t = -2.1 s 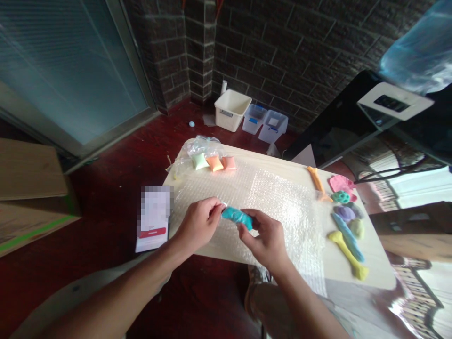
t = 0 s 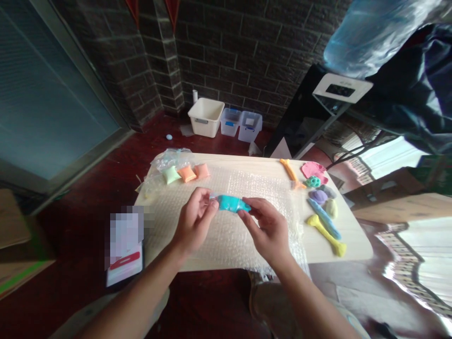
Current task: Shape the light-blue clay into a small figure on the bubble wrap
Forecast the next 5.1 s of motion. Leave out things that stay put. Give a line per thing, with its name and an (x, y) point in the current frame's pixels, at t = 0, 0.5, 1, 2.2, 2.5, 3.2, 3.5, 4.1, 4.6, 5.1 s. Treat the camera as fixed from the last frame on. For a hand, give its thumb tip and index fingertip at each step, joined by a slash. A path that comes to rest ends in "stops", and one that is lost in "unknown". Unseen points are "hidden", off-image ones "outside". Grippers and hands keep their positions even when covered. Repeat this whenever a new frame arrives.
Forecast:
light-blue clay in clear wrapper: (232, 203) (224, 221) (231, 233) (229, 242) (230, 248) (230, 238) (230, 228) (232, 237) (233, 237) (232, 229)
left hand: (219, 202)/(216, 199) (227, 225)/(228, 217) (240, 254)/(232, 235) (227, 255)/(226, 254) (234, 265)/(226, 261) (237, 253)/(233, 242) (239, 236)/(230, 240) (233, 227)/(222, 246) (236, 214)/(231, 231) (229, 205)/(227, 220)
right hand: (241, 214)/(240, 204) (232, 226)/(229, 218) (242, 228)/(238, 227) (236, 253)/(227, 238) (230, 264)/(222, 247) (237, 236)/(232, 239) (240, 226)/(236, 231) (243, 236)/(238, 229) (242, 248)/(236, 232) (242, 237)/(233, 224)

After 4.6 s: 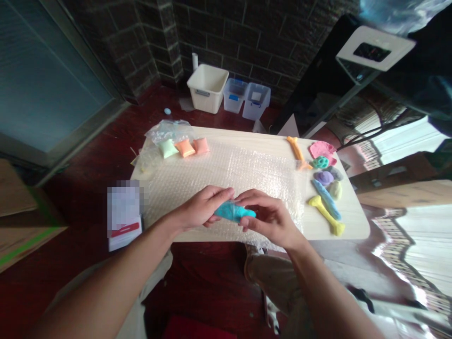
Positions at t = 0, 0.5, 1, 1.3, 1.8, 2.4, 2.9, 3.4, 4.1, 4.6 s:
light-blue clay in clear wrapper: (232, 212) (231, 205) (232, 207) (235, 205) (241, 191) (232, 202) (235, 200) (233, 196) (238, 200) (237, 202)
left hand: (236, 190)/(230, 207) (229, 181)/(227, 196) (226, 184)/(227, 200) (226, 182)/(227, 198) (230, 192)/(230, 186) (218, 195)/(213, 205) (217, 191)/(212, 202) (215, 186)/(211, 193) (233, 202)/(229, 200) (234, 203)/(231, 200)
right hand: (242, 223)/(236, 207) (242, 213)/(233, 199) (233, 220)/(232, 204) (237, 219)/(235, 201) (252, 193)/(246, 187) (230, 215)/(230, 202) (233, 211)/(236, 203) (234, 209)/(234, 198) (235, 210)/(239, 200) (232, 210)/(237, 211)

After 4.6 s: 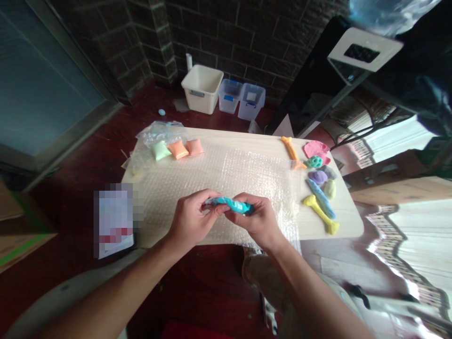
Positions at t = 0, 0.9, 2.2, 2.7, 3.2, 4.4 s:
light-blue clay in clear wrapper: (230, 204) (227, 197) (167, 155) (203, 182) (210, 205) (209, 205)
small light-blue clay piece: hidden hidden (254, 174) (230, 179) stops
left hand: (227, 205)/(224, 202) (220, 195)/(215, 197) (165, 157)/(160, 158) (201, 185)/(197, 179) (227, 215)/(219, 207) (224, 210)/(207, 211)
right hand: (224, 213)/(230, 213) (231, 207)/(237, 209) (259, 169)/(258, 162) (240, 177)/(237, 172) (219, 206)/(217, 198) (222, 193)/(220, 199)

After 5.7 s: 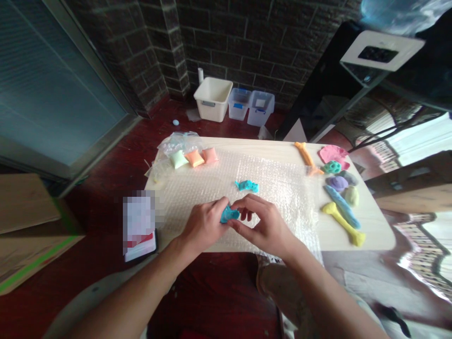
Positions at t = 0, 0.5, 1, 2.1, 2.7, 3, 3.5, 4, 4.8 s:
light-blue clay in clear wrapper: (228, 215) (225, 210) (229, 214) (227, 209) (223, 206) (224, 207) (227, 211) (228, 214) (226, 216)
left hand: (227, 216)/(228, 214) (226, 215)/(224, 213) (226, 216)/(227, 213) (224, 207)/(222, 208) (222, 208)/(221, 206) (230, 210)/(226, 208) (234, 221)/(234, 220) (239, 226)/(235, 228) (246, 232)/(239, 227)
right hand: (233, 222)/(230, 213) (234, 222)/(225, 203) (231, 227)/(228, 212) (232, 221)/(230, 211) (234, 219)/(227, 207) (242, 208)/(239, 204) (234, 221)/(234, 222) (234, 216)/(235, 219) (238, 220)/(234, 215)

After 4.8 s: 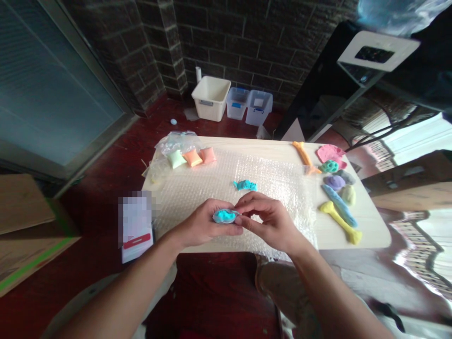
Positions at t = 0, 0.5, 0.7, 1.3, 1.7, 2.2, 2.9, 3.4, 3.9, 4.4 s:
light-blue clay in clear wrapper: (225, 217) (226, 214) (221, 210) (206, 202) (206, 198) (211, 198) (224, 203) (228, 208) (223, 207) (226, 213)
left hand: (244, 232)/(237, 227) (238, 227)/(234, 226) (234, 214)/(229, 218) (220, 200)/(219, 212) (221, 188)/(221, 203) (231, 201)/(224, 206) (239, 214)/(230, 216) (233, 221)/(233, 221) (241, 222)/(233, 222) (241, 231)/(233, 227)
right hand: (237, 220)/(232, 216) (242, 204)/(241, 212) (251, 189)/(251, 196) (256, 168)/(254, 167) (255, 182)/(245, 179) (258, 177)/(255, 171) (231, 210)/(230, 209) (228, 214)/(229, 212) (228, 210)/(225, 202) (229, 212)/(226, 210)

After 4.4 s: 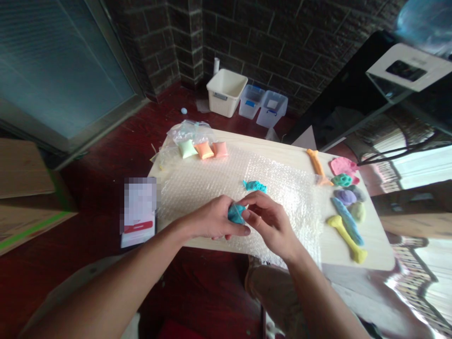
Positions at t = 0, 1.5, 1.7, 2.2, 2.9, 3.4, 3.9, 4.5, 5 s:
light-blue clay in clear wrapper: (237, 213) (245, 198) (240, 195) (239, 195) (240, 196) (246, 200) (243, 206) (249, 197) (248, 199)
left hand: (250, 234)/(241, 228) (242, 188)/(239, 196) (234, 184)/(230, 195) (233, 184)/(226, 199) (233, 184)/(234, 184) (248, 195)/(247, 198) (251, 200)/(252, 206) (241, 193)/(239, 196) (243, 192)/(240, 196)
right hand: (243, 212)/(238, 210) (266, 191)/(258, 193) (258, 198)/(249, 193) (247, 203)/(254, 199) (249, 199)/(252, 206) (259, 194)/(262, 205) (252, 197)/(254, 206) (264, 190)/(266, 203) (262, 193)/(260, 190)

